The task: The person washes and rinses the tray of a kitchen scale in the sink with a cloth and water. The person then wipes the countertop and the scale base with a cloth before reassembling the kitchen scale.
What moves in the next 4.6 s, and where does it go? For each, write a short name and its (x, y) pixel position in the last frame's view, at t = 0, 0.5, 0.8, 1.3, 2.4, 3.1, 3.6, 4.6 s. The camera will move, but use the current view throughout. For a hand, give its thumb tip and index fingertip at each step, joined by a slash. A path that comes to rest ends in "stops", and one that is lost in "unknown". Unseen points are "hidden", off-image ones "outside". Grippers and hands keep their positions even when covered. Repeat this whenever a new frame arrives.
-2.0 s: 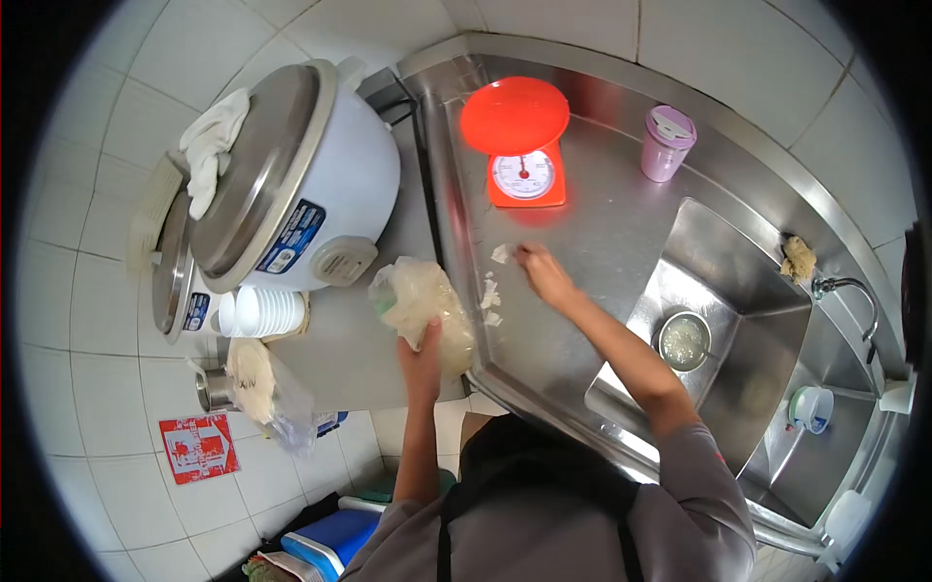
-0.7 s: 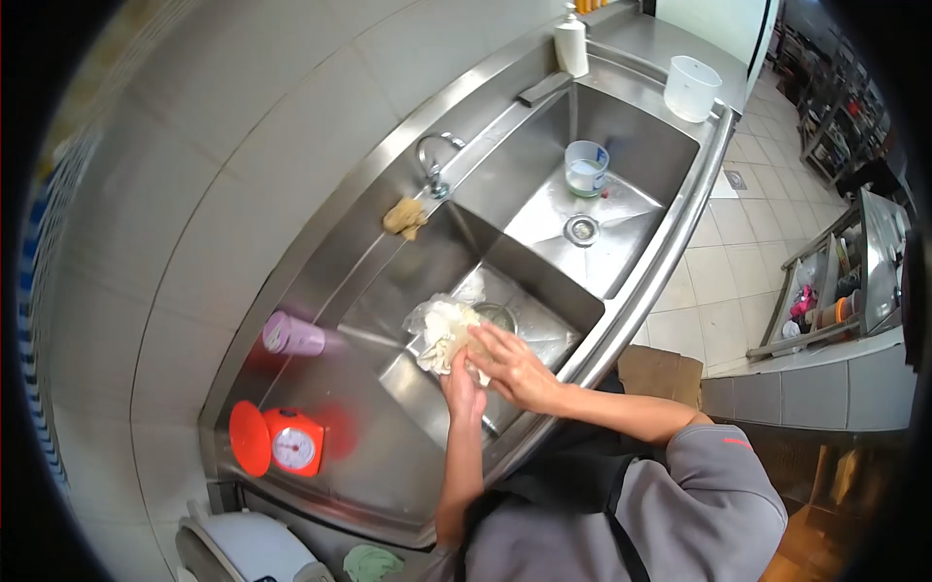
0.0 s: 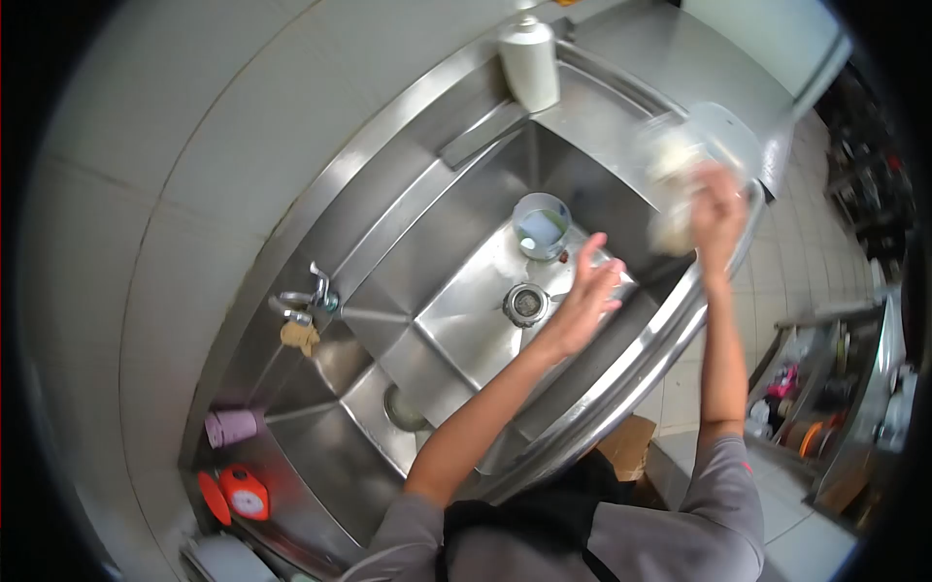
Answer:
orange scale tray: (214, 498) (214, 498) (214, 498) (214, 498) (221, 490) (291, 428) (342, 413) (372, 380)
clear plastic bag of pale food: (676, 186) (713, 145) (705, 158) (714, 158) stops
left hand: (611, 264)/(596, 242) (448, 403)/(438, 381) (375, 466)/(371, 452) (352, 496)/(346, 483) (231, 510)/(237, 509) (286, 460)/(272, 447) (351, 388)/(333, 366) (353, 379)/(354, 374)
right hand: (704, 193)/(697, 173) (727, 135)/(729, 121) (717, 141)/(727, 135) (474, 133)/(468, 122) (262, 329)/(279, 307) (336, 284)/(340, 282) (359, 379)/(361, 378) (530, 225)/(529, 224)

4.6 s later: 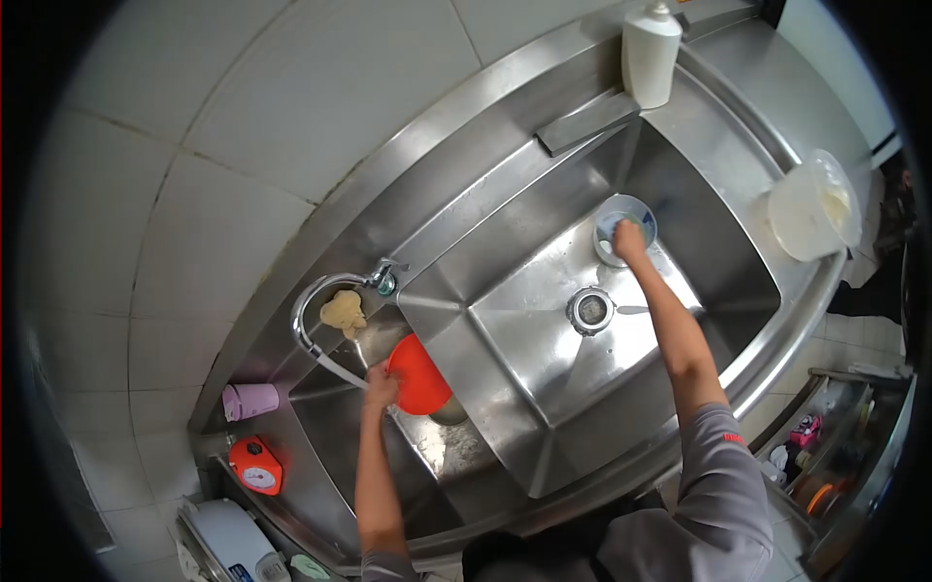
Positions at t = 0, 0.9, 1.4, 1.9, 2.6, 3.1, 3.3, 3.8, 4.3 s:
orange scale tray: (418, 375) (388, 429) (341, 485) (338, 484) (363, 536) (393, 528) (392, 502) (376, 524) (379, 531)
blue-green dish sponge: (619, 236) (468, 340) (381, 231) (375, 439) (372, 436) (355, 459) (369, 431) (394, 450) (330, 472)
chrome faucet lever: (392, 266) (392, 266) (379, 247) (378, 270) stops
left hand: (397, 373)/(399, 366) (392, 431)/(390, 422) (374, 453)/(361, 429) (353, 444)/(360, 425) (375, 480)/(377, 458) (375, 469)/(378, 457) (358, 451)/(362, 437) (345, 473)/(346, 456) (361, 477)/(360, 463)
right hand: (616, 231)/(615, 228) (458, 349)/(467, 328) (370, 239)/(380, 233) (372, 452)/(366, 438) (346, 444)/(372, 436) (333, 467)/(352, 456) (364, 446)/(371, 431) (390, 465)/(380, 459) (309, 485)/(325, 467)

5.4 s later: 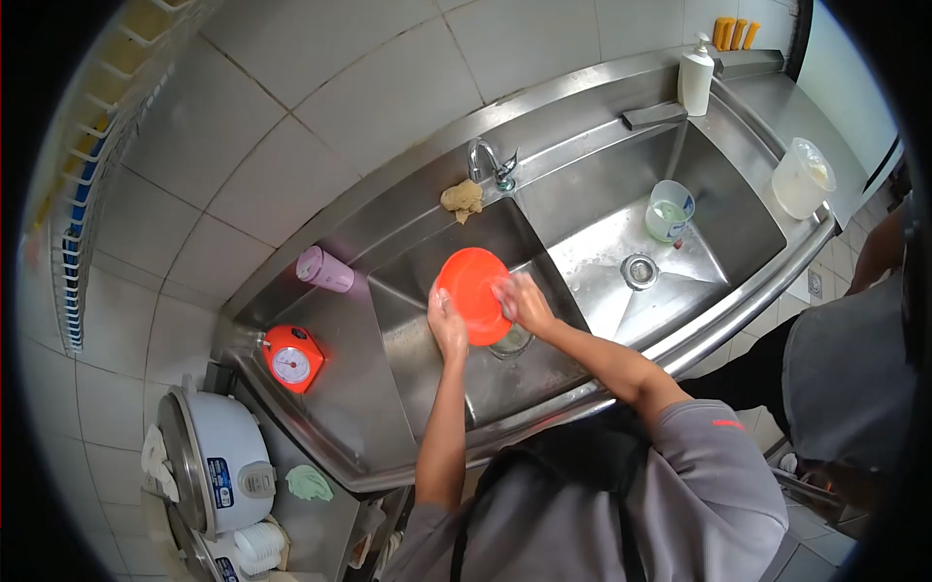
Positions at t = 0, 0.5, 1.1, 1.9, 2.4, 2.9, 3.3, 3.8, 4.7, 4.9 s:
orange scale tray: (473, 295) (467, 275) (479, 315) (453, 290) (453, 290) (467, 302) (472, 301) (475, 303) (492, 309) (464, 284)
blue-green dish sponge: (505, 294) (471, 303) (462, 275) (488, 280) (467, 246) (462, 260) (481, 250) (489, 323) (458, 271) (455, 298)
left hand: (438, 289)/(437, 279) (431, 277)/(432, 266) (447, 290)/(452, 283) (419, 287)/(418, 274) (418, 286)/(416, 272) (427, 298)/(427, 285) (436, 299)/(435, 286) (427, 293)/(441, 289) (464, 306)/(471, 295) (434, 301)/(439, 289)
right hand: (502, 304)/(493, 295) (467, 299)/(462, 285) (475, 284)/(461, 279) (479, 294)/(470, 282) (473, 269)/(460, 254) (463, 274)/(455, 261) (478, 268)/(476, 250) (502, 335)/(479, 324) (443, 281)/(445, 271) (449, 310)/(446, 287)

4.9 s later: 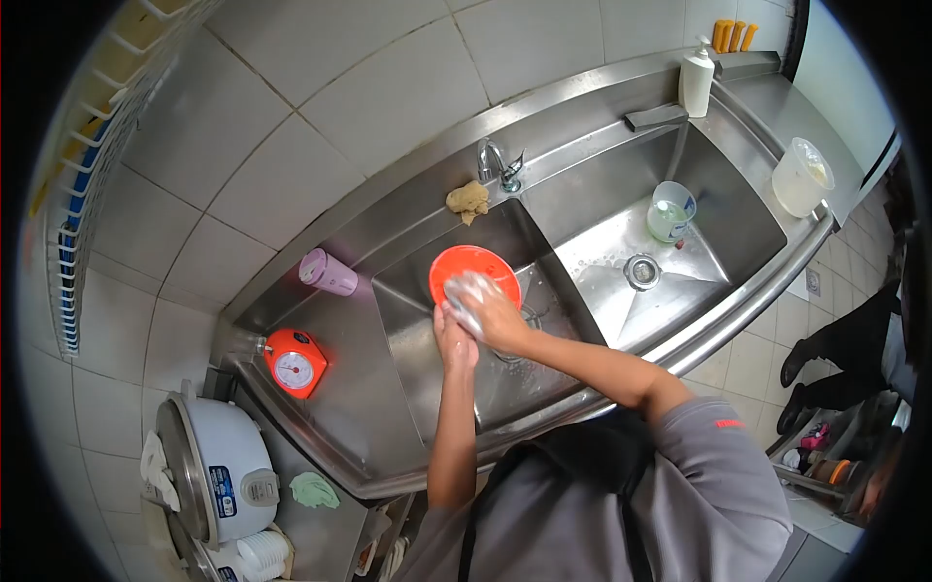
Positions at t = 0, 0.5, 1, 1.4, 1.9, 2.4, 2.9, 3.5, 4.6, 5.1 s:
orange scale tray: (475, 285) (498, 293) (558, 275) (513, 270) (500, 248) (495, 252) (498, 250) (504, 259) (504, 264) (484, 271)
blue-green dish sponge: (465, 300) (498, 279) (553, 257) (668, 202) (669, 211) stops
left hand: (444, 302)/(449, 290) (471, 307)/(471, 291) (532, 282)/(533, 275) (493, 277)/(490, 279) (477, 244)/(478, 245) (468, 272)/(473, 264) (493, 245)/(497, 248) (479, 244)/(465, 242) (481, 244)/(471, 244) (490, 231)/(468, 224)
right hand: (462, 311)/(458, 288) (499, 269)/(508, 255) (560, 226)/(558, 222) (651, 185)/(656, 170) (523, 156)/(523, 156) (497, 231)/(497, 233) (481, 226)/(490, 239) (517, 224)/(506, 233) (509, 223)/(514, 235) (500, 221)/(500, 238)

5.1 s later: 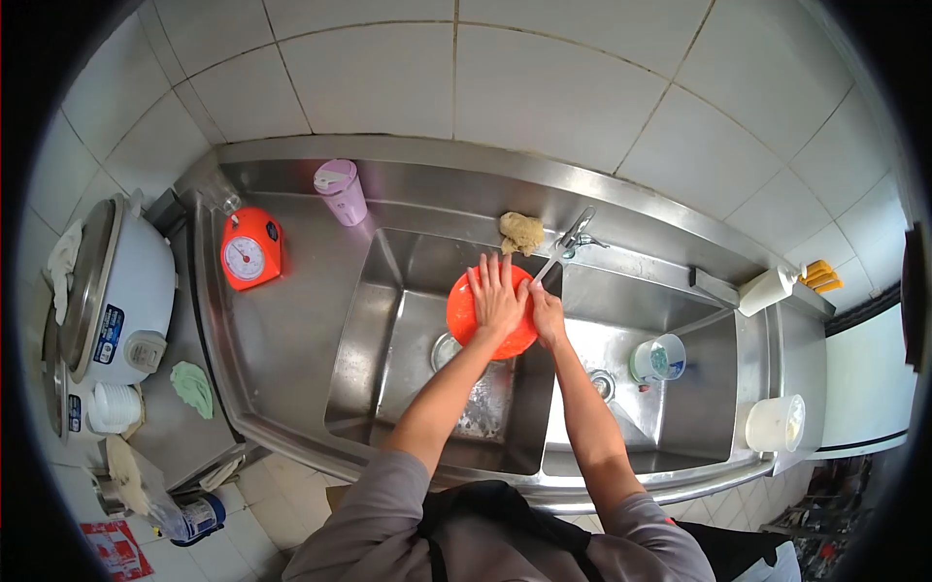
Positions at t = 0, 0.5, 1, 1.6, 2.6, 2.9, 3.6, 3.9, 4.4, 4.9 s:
orange scale tray: (491, 311) (499, 306) (503, 301) (483, 314) (481, 317) (465, 347) (403, 358) (376, 400) (311, 419) (258, 397)
green cloth: (192, 387) (192, 387) (192, 387) (192, 387) (192, 387) (192, 387) (192, 387) (192, 387) (197, 444) (150, 426)
left hand: (526, 285)/(511, 261) (474, 293)/(455, 269) (476, 305)/(471, 287) (469, 302)/(481, 289) (479, 304)/(490, 292) (452, 337)/(467, 323) (374, 362)/(371, 346) (351, 401)/(356, 384) (293, 427)/(302, 410) (264, 432)/(267, 403)
right hand: (539, 281)/(525, 291) (533, 283)/(527, 293) (530, 267)/(530, 281) (527, 255)/(513, 255) (569, 261)/(564, 263) (609, 231)/(596, 234) (492, 315)/(495, 299) (229, 377)/(220, 337) (209, 456)/(193, 447) (156, 446)/(152, 438)

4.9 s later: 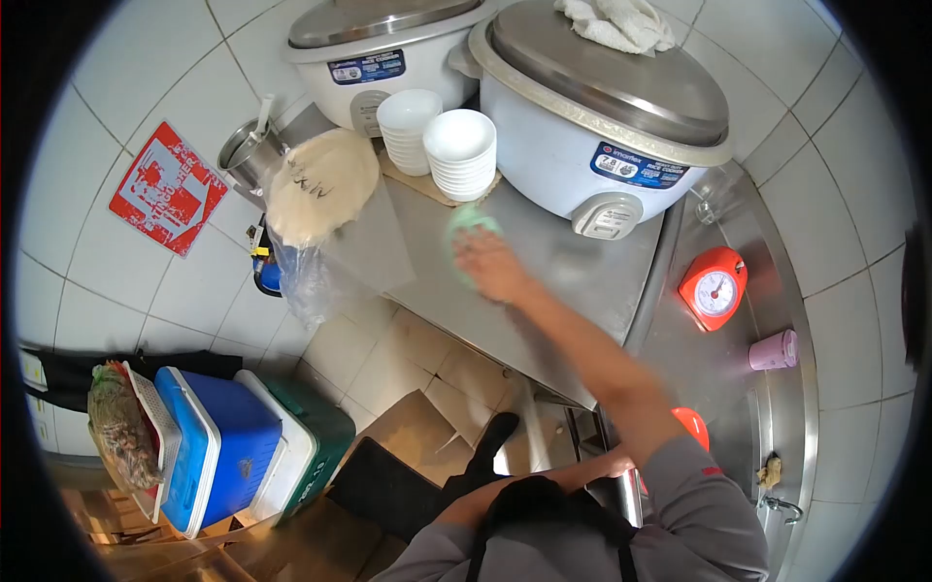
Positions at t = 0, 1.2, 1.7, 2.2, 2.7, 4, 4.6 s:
orange scale tray: (684, 432) (672, 488) (647, 466) (680, 468) (678, 474) (725, 477) (736, 471)
green cloth: (472, 233) (592, 318) (617, 251) (633, 317) (738, 453) (758, 466) (754, 458)
left hand: (659, 457)/(670, 434) (672, 481)/(676, 476) (653, 461)/(660, 444) (661, 467)/(666, 451) (684, 446)/(681, 439) (739, 454)/(731, 443) (748, 453)/(746, 432)
right hand: (463, 263)/(459, 244) (581, 348)/(580, 324) (616, 257)/(618, 239) (616, 346)/(628, 325) (753, 468)/(744, 457) (756, 485)/(770, 475) (742, 477)/(763, 468)

